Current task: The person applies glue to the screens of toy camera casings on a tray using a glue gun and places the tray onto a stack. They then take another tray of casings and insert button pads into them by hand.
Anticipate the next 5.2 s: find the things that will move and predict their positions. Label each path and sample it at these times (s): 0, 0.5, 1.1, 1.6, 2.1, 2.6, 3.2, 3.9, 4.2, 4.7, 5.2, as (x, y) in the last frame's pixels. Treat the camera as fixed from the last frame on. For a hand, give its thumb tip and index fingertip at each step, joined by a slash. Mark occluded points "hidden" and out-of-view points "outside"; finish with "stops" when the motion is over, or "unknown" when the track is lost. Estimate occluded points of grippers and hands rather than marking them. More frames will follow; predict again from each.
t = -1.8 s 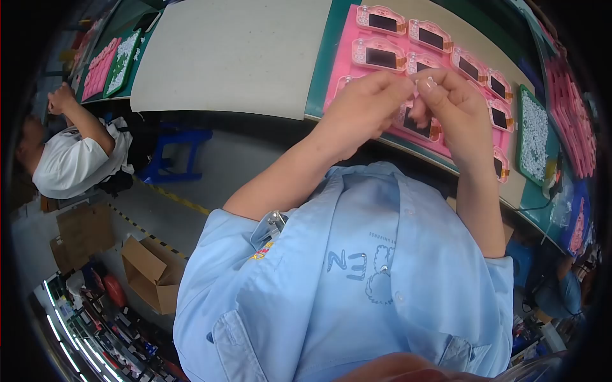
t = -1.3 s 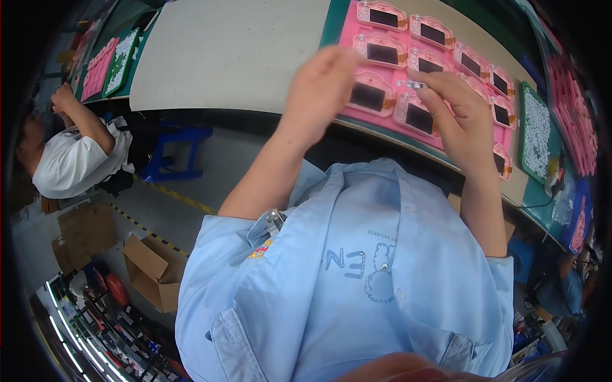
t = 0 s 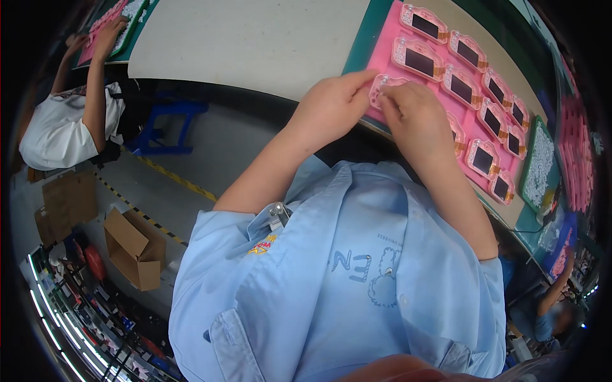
black hot glue gun: (553, 204) (553, 204) (553, 204) (553, 204) (553, 204) (553, 204) (562, 233) (536, 244) (546, 253) (537, 188) (460, 144)
left hand: (364, 90)/(374, 73) (364, 89)/(372, 74) (498, 132)/(506, 128) (505, 197)/(522, 194) (432, 81)/(440, 74) (425, 71)/(431, 66) (409, 67)/(417, 61) (412, 67)/(418, 64) (404, 62)/(408, 55) (395, 114)/(407, 76) (389, 114)/(406, 70)
right hand: (385, 98)/(390, 96) (382, 112)/(383, 102) (486, 116)/(454, 111) (529, 155)/(519, 169) (566, 175)/(563, 171) (551, 206)/(545, 219) (555, 233)/(553, 231) (528, 246)/(525, 253) (539, 258)/(537, 255) (524, 202)/(520, 189) (449, 162)/(452, 146)

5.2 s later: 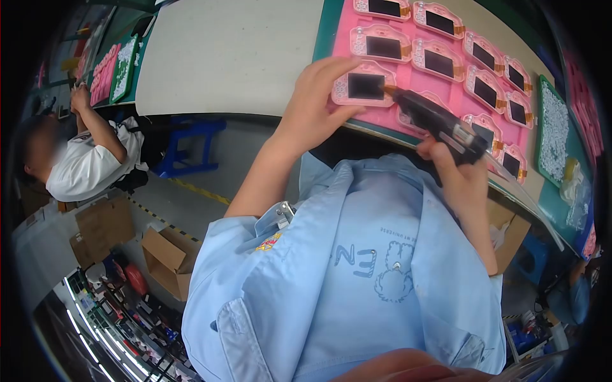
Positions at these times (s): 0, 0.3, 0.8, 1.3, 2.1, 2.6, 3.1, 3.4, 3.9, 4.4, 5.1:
black hot glue gun: (440, 124) (401, 102) (392, 101) (404, 118) (402, 127) (472, 128) (483, 137) (474, 136) (477, 146) (472, 164) (517, 162)
left hand: (358, 109)/(357, 62) (359, 110)/(356, 67) (357, 108)/(356, 69) (358, 109)/(355, 70) (360, 109)/(358, 75) (371, 118)/(379, 72) (415, 131)/(440, 92) (415, 132)/(438, 91) (415, 130)/(438, 93) (415, 131)/(437, 97) (420, 132)/(443, 94)
right hand: (428, 147)/(433, 129) (400, 125)/(409, 114) (394, 120)/(406, 110) (405, 138)/(418, 129) (403, 149)/(421, 135) (488, 149)/(475, 143) (471, 153)/(473, 144) (460, 151)/(467, 144) (462, 161)/(469, 156) (459, 180)/(475, 172) (507, 173)/(500, 165)

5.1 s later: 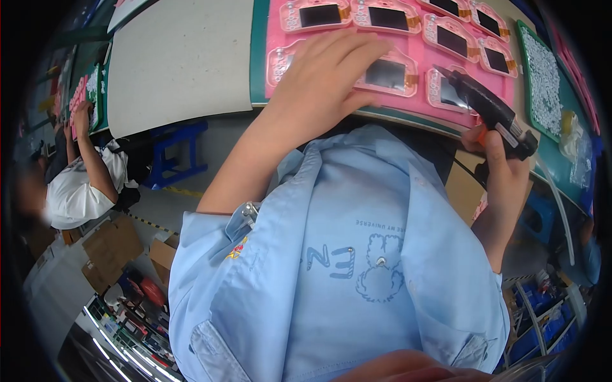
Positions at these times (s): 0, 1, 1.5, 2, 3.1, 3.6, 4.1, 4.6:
black hot glue gun: (491, 112) (499, 121) (502, 132) (502, 152) (533, 157) (534, 147) (530, 143) (530, 165)
left hand: (374, 97)/(389, 48) (435, 104)/(464, 76) (436, 108)/(464, 75) (441, 108)/(468, 84) (486, 135)/(515, 117) (488, 124)/(517, 107) stops
right hand: (489, 129)/(481, 120) (490, 133)/(496, 123) (491, 143)/(497, 135) (491, 167)/(503, 152) (533, 170)/(526, 163) (532, 152)/(526, 148) (525, 150)/(522, 146) (522, 176)/(524, 169)

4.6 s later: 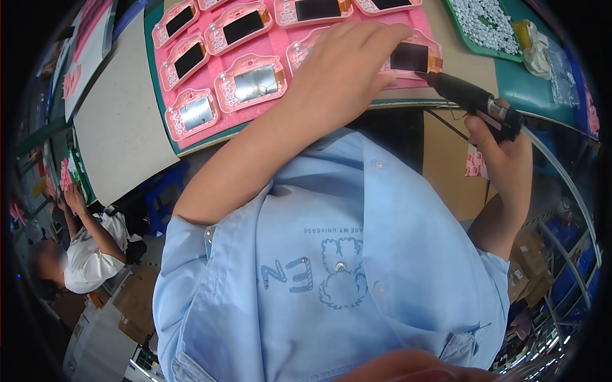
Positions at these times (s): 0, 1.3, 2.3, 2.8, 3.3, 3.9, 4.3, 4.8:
black hot glue gun: (476, 102) (472, 17) (457, 19) (462, 32) (460, 7) outside outside (382, 9)
left hand: (392, 78)/(409, 36) (371, 15)/outside (372, 16)/outside (371, 16)/outside (369, 9)/outside (294, 26)/outside (296, 28)/outside (290, 32)/outside
right hand: (466, 120)/(473, 109) (473, 27)/(463, 31) (444, 31)/(454, 40) (448, 43)/(469, 56) (454, 16)/(453, 27) (376, 7)/(390, 20) (341, 12)/(363, 4) (366, 28)/(395, 29)

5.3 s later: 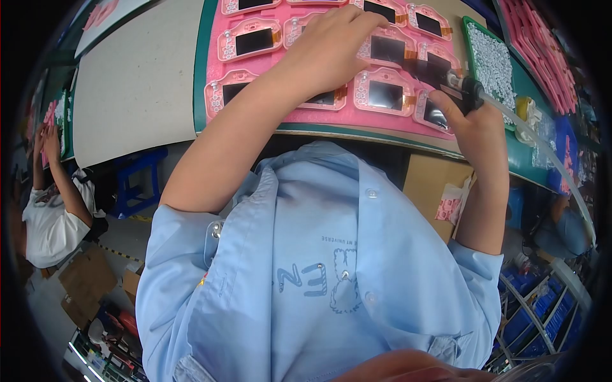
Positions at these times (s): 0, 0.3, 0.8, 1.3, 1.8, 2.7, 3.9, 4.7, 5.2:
black hot glue gun: (444, 79) (441, 67) (406, 38) (357, 29) (384, 54) (384, 23) (272, 21) (298, 37) outside
left hand: (370, 62)/(385, 23) (369, 59)/(387, 21) (301, 51)/(305, 8) (299, 53)/(305, 13) (300, 52)/(304, 12) (290, 50)/(296, 3) (235, 59)/(223, 24) (237, 58)/(225, 23) (219, 37)/(209, 6)
right hand: (430, 95)/(446, 96) (433, 80)/(443, 76) (405, 53)/(404, 59) (345, 42)/(363, 47) (371, 70)/(390, 75) (375, 39)/(383, 56) (253, 42)/(284, 34) (281, 66)/(325, 59) (303, 5)/(323, 32)

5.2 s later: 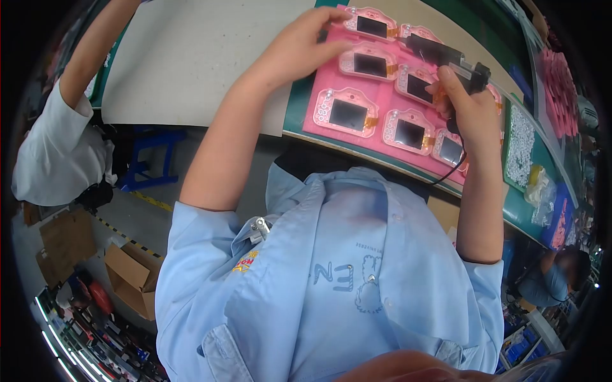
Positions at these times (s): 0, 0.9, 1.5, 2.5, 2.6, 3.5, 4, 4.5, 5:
black hot glue gun: (447, 60) (410, 26) (411, 25) (418, 41) (438, 37) (458, 57) (469, 76) (468, 79) (507, 92)
right hand: (441, 70)/(434, 91) (400, 33)/(416, 55) (399, 35)/(413, 43) (406, 51)/(429, 65) (425, 47)/(432, 67) (450, 65)/(455, 72) (459, 82)/(462, 94) (456, 87)/(469, 98) (504, 97)/(492, 110)

